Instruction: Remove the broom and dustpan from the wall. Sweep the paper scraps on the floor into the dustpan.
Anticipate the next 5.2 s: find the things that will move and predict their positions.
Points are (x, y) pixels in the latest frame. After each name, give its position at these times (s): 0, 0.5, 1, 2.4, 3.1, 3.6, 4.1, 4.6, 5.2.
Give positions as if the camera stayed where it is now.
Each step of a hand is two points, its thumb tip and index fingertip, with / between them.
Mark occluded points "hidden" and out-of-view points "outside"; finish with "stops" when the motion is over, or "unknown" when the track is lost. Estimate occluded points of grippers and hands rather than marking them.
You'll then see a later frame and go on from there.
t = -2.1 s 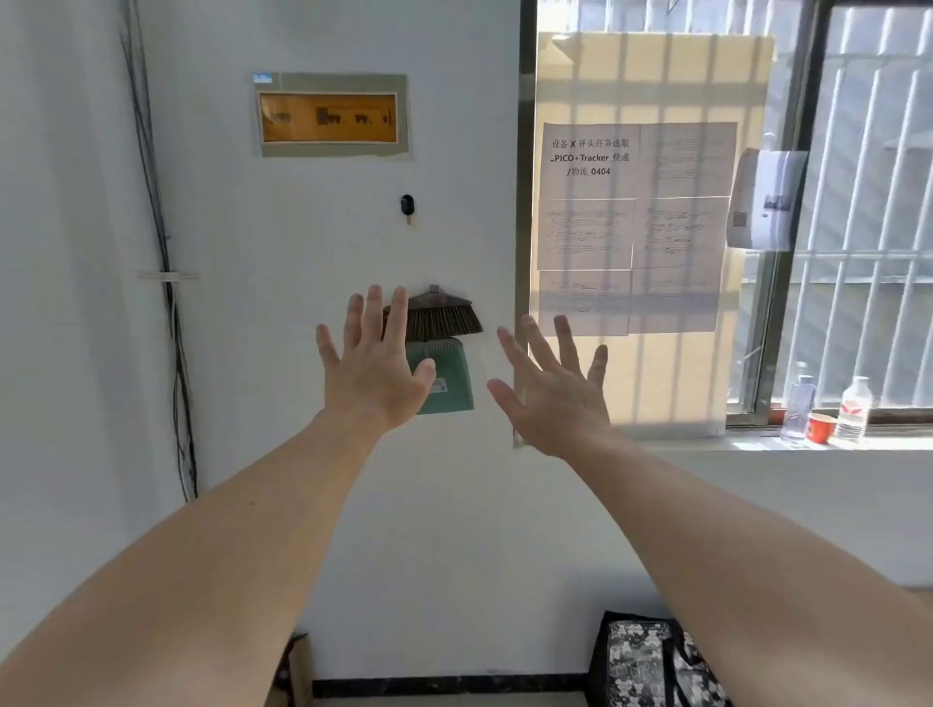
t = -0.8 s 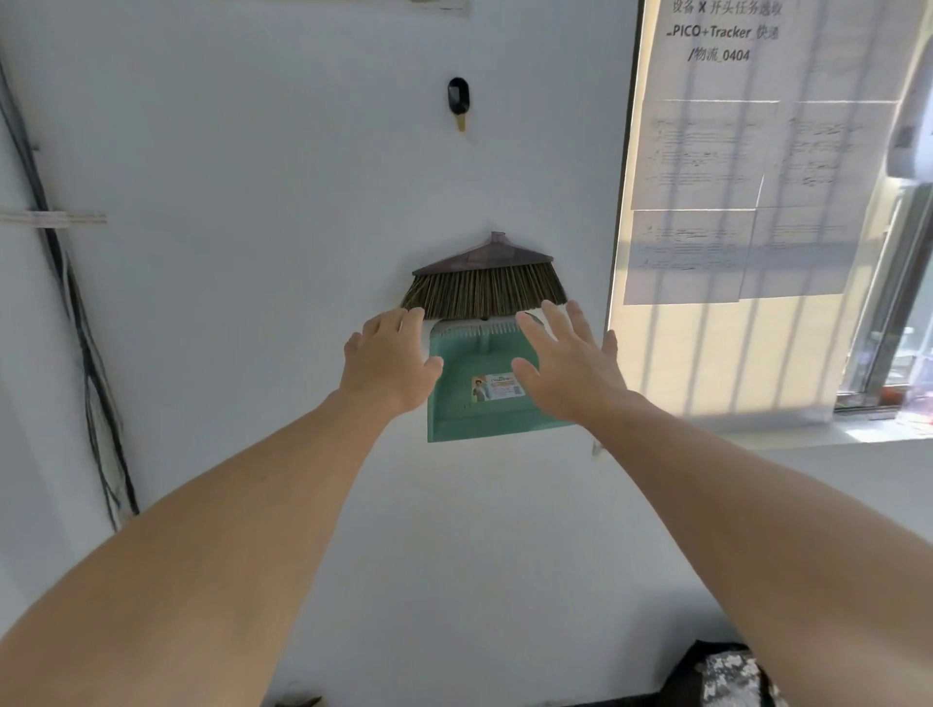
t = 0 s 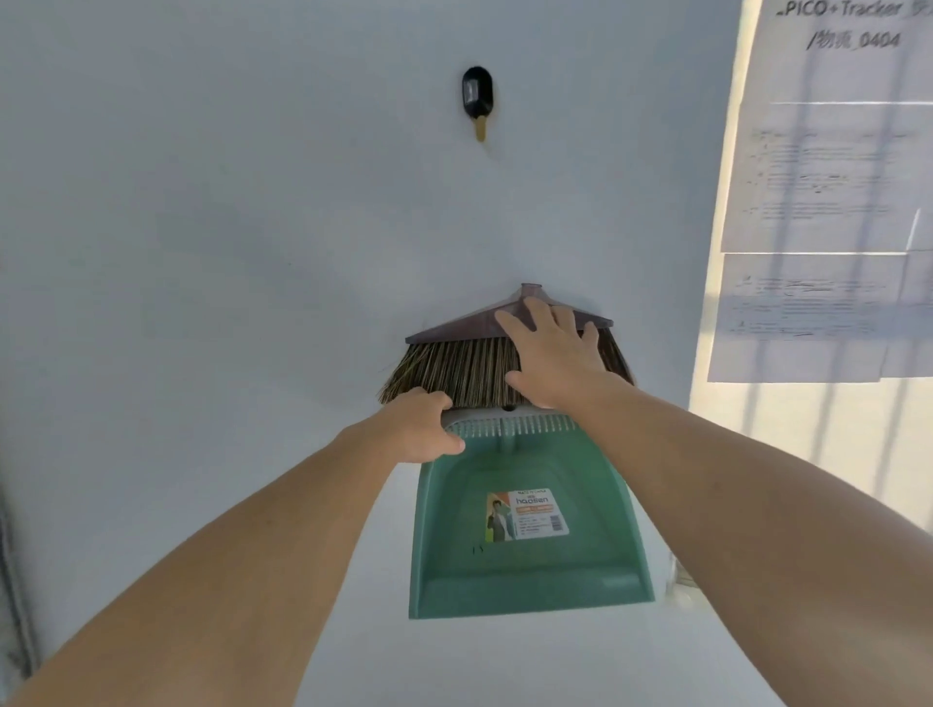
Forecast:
purple broom head with dark bristles: (504, 347) (501, 347) (506, 343) (607, 526) outside hidden hidden hidden hidden
green dustpan with grey comb: (522, 510) (525, 512) (524, 511) outside outside hidden hidden hidden hidden
left hand: (463, 444)/(448, 401) (475, 426)/(454, 397) (483, 404)/(456, 376) (432, 587)/(410, 591) unknown
right hand: (511, 370)/(502, 305) (507, 336)/(507, 289) (526, 328)/(522, 295) (691, 591)/(710, 527) unknown

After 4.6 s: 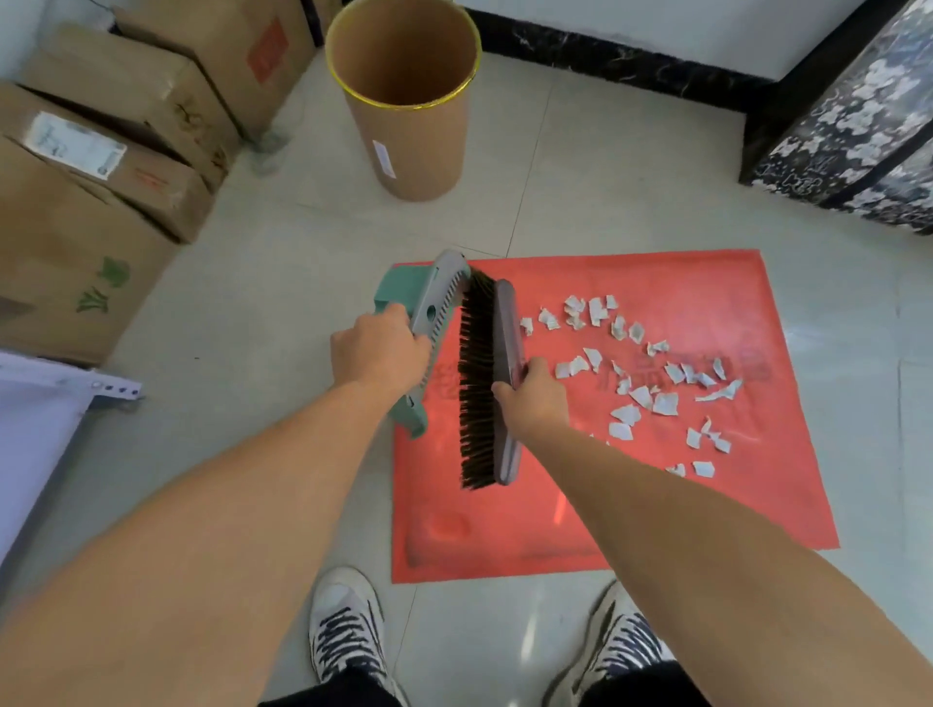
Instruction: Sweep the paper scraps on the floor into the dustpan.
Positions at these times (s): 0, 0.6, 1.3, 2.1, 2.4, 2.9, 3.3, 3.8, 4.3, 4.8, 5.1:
purple broom head with dark bristles: (491, 380) (464, 385) (501, 390) (563, 400) (541, 374) (557, 395) (604, 354) (649, 293) (626, 305) (613, 366) (613, 347)
green dustpan with grey comb: (418, 338) (423, 351) (446, 357) (457, 358) (466, 359) (466, 355) (465, 356) (515, 325) (527, 319) stops
white paper scraps: (634, 376) (634, 376) (634, 376) (650, 409) (646, 401) (639, 402) (616, 409) (616, 409) (625, 392) (629, 414) (640, 412)
left hand: (419, 331)/(404, 333) (413, 315)/(396, 318) (451, 312)/(437, 318) (470, 313)/(450, 307) (485, 317)/(466, 312) (486, 311)/(464, 303) (483, 310)/(461, 306) (531, 289)/(513, 289) stops
right hand: (502, 384)/(520, 380) (471, 390)/(491, 384) (513, 393)/(528, 389) (577, 398)/(592, 391) (554, 374)/(568, 371) (577, 392)/(586, 390) (616, 354)/(634, 350) (662, 303)/(657, 283) (639, 319)/(627, 295) (625, 371)/(611, 347) (628, 360)/(631, 336)

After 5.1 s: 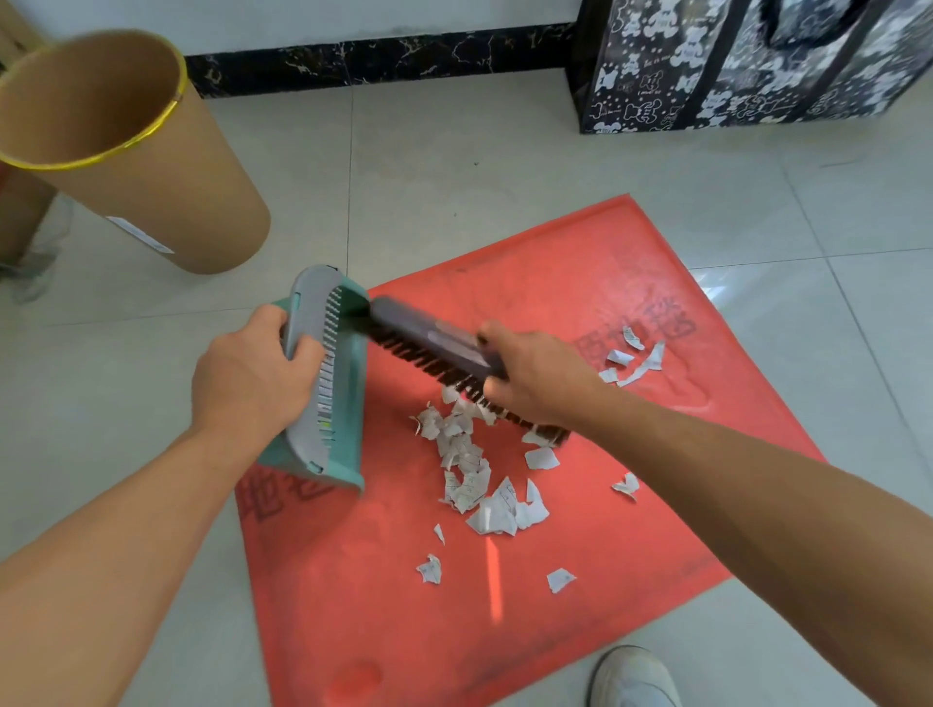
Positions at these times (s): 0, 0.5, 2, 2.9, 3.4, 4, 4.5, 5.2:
purple broom head with dark bristles: (464, 364) (516, 383) (647, 399) (685, 376) (627, 368) (564, 414) (518, 443) (482, 571)
green dustpan with grey comb: (321, 379) (327, 384) (337, 386) (336, 388) (340, 389) (342, 394) (331, 392) (321, 391)
white paper scraps: (493, 455) (493, 455) (519, 447) (504, 446) (504, 446) (499, 450) (498, 495) (477, 443)
left hand: (304, 333)/(286, 338) (313, 335)/(296, 342) (333, 335)/(314, 340) (329, 335)/(306, 341) (339, 332)/(317, 337) (342, 334)/(320, 338) (325, 334)/(300, 333) (297, 341)/(273, 339)
right hand: (488, 374)/(482, 342) (538, 374)/(548, 366) (640, 383)/(655, 369) (692, 363)/(701, 339) (636, 362)/(642, 328) (560, 402)/(563, 371) (551, 437)/(519, 396) (500, 538)/(474, 529)

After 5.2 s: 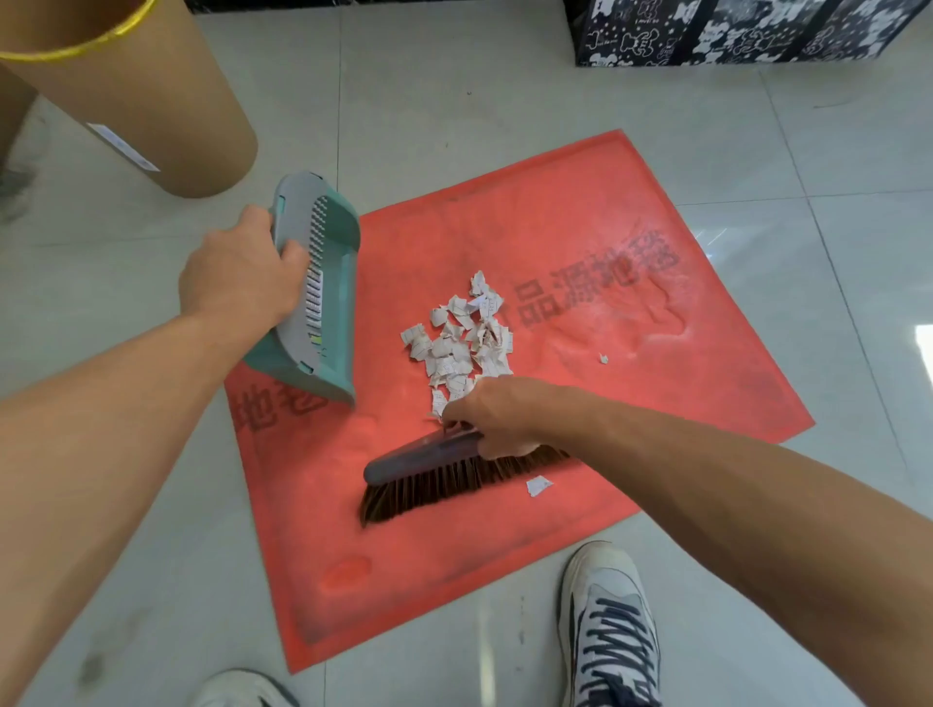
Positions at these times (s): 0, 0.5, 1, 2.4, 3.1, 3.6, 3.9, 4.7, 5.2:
purple broom head with dark bristles: (466, 464) (483, 439) (506, 427) (589, 295) (589, 309) (570, 335) (555, 317) (527, 333) (491, 338)
green dustpan with grey comb: (313, 292) (307, 294) (312, 292) (312, 291) (320, 291) (319, 292) (313, 292) (286, 351) (281, 372)
white paper scraps: (464, 347) (464, 343) (464, 343) (464, 343) (464, 343) (464, 343) (464, 343) (464, 343) (442, 350)
left hand: (290, 237)/(266, 238) (276, 239)/(253, 242) (287, 237)/(264, 240) (287, 237)/(262, 240) (298, 237)/(276, 238) (299, 235)/(278, 234) (290, 236)/(269, 239) (212, 333)/(217, 328) (186, 369)/(191, 355)
right hand: (484, 434)/(460, 428) (506, 409)/(468, 406) (520, 405)/(510, 408) (617, 287)/(609, 254) (606, 298)/(618, 295) (569, 327)/(581, 314) (567, 300)/(578, 296) (523, 319)/(543, 306) (490, 326)/(508, 312)

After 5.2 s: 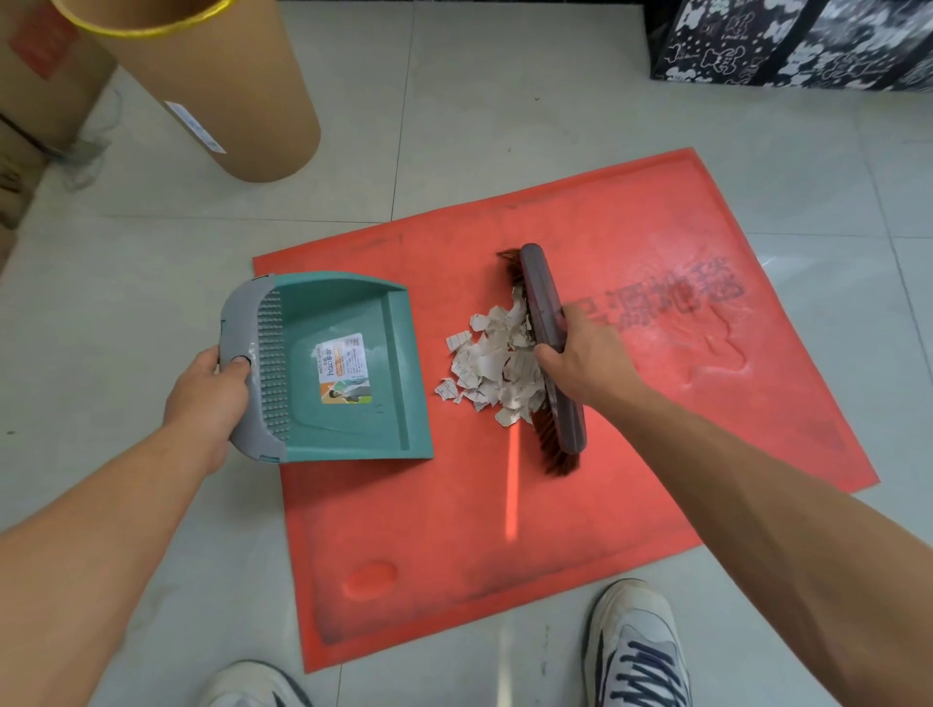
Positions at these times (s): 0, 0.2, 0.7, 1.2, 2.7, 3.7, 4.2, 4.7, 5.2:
purple broom head with dark bristles: (545, 356) (540, 357) (523, 359) (489, 349) (548, 330) (521, 342) (526, 366) (490, 378) (531, 346)
green dustpan with grey comb: (328, 367) (327, 368) (371, 361) (382, 371) (384, 385) (387, 379) (379, 390) (384, 395) (374, 390)
white paper scraps: (496, 363) (492, 361) (470, 363) (422, 373) (422, 393) (423, 386) (416, 398) (421, 404) (410, 399)
left hand: (239, 356)/(243, 342) (238, 362)/(245, 348) (287, 356)/(294, 343) (299, 372)/(307, 363) (300, 383)/(311, 379) (304, 382)/(313, 369) (294, 388)/(306, 385) (302, 396)/(313, 392) (286, 385)/(298, 383)
right hand: (546, 343)/(565, 330) (537, 344)/(556, 331) (527, 345)/(540, 320) (497, 338)/(511, 309) (560, 317)/(574, 285) (542, 332)/(548, 304) (526, 357)/(542, 331) (503, 361)/(515, 336) (539, 342)/(551, 323)

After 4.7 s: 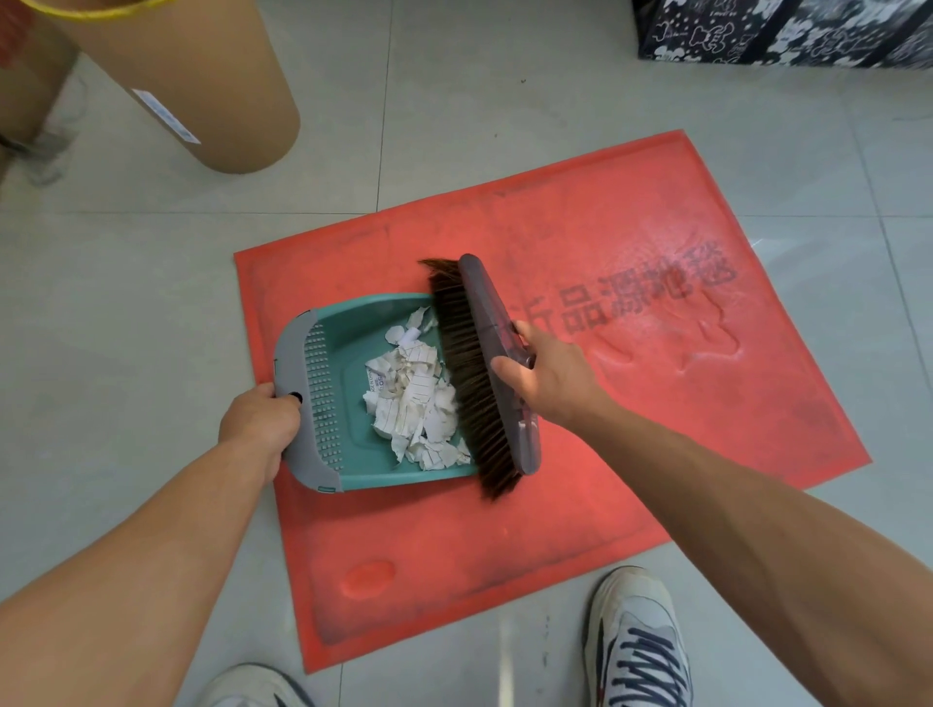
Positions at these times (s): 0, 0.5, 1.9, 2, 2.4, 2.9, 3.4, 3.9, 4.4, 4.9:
purple broom head with dark bristles: (484, 372) (524, 338) (469, 367) (486, 343) (481, 390) (516, 350) (462, 406) (523, 349) (533, 348) (439, 390)
green dustpan with grey comb: (376, 392) (366, 387) (358, 393) (357, 392) (359, 395) (357, 402) (362, 405) (336, 398) (265, 405) (305, 391)
white paper scraps: (414, 399) (402, 395) (391, 400) (393, 399) (394, 401) (393, 407) (393, 410) (371, 400) (307, 406) (343, 388)
left hand: (291, 396)/(302, 391) (274, 385)/(286, 383) (266, 389)/(277, 382) (266, 389)/(276, 383) (263, 392)/(272, 386) (265, 407)/(273, 402) (270, 410)/(277, 407) (235, 415)/(244, 409) (157, 428)/(164, 418) (214, 424)/(223, 411)
right hand: (497, 355)/(509, 328) (533, 333)/(544, 313) (486, 336)/(499, 314) (509, 323)/(525, 291) (481, 380)/(500, 359) (535, 326)/(538, 300) (475, 385)/(483, 366) (536, 328)/(540, 294) (541, 327)/(555, 301) (444, 368)/(446, 333)

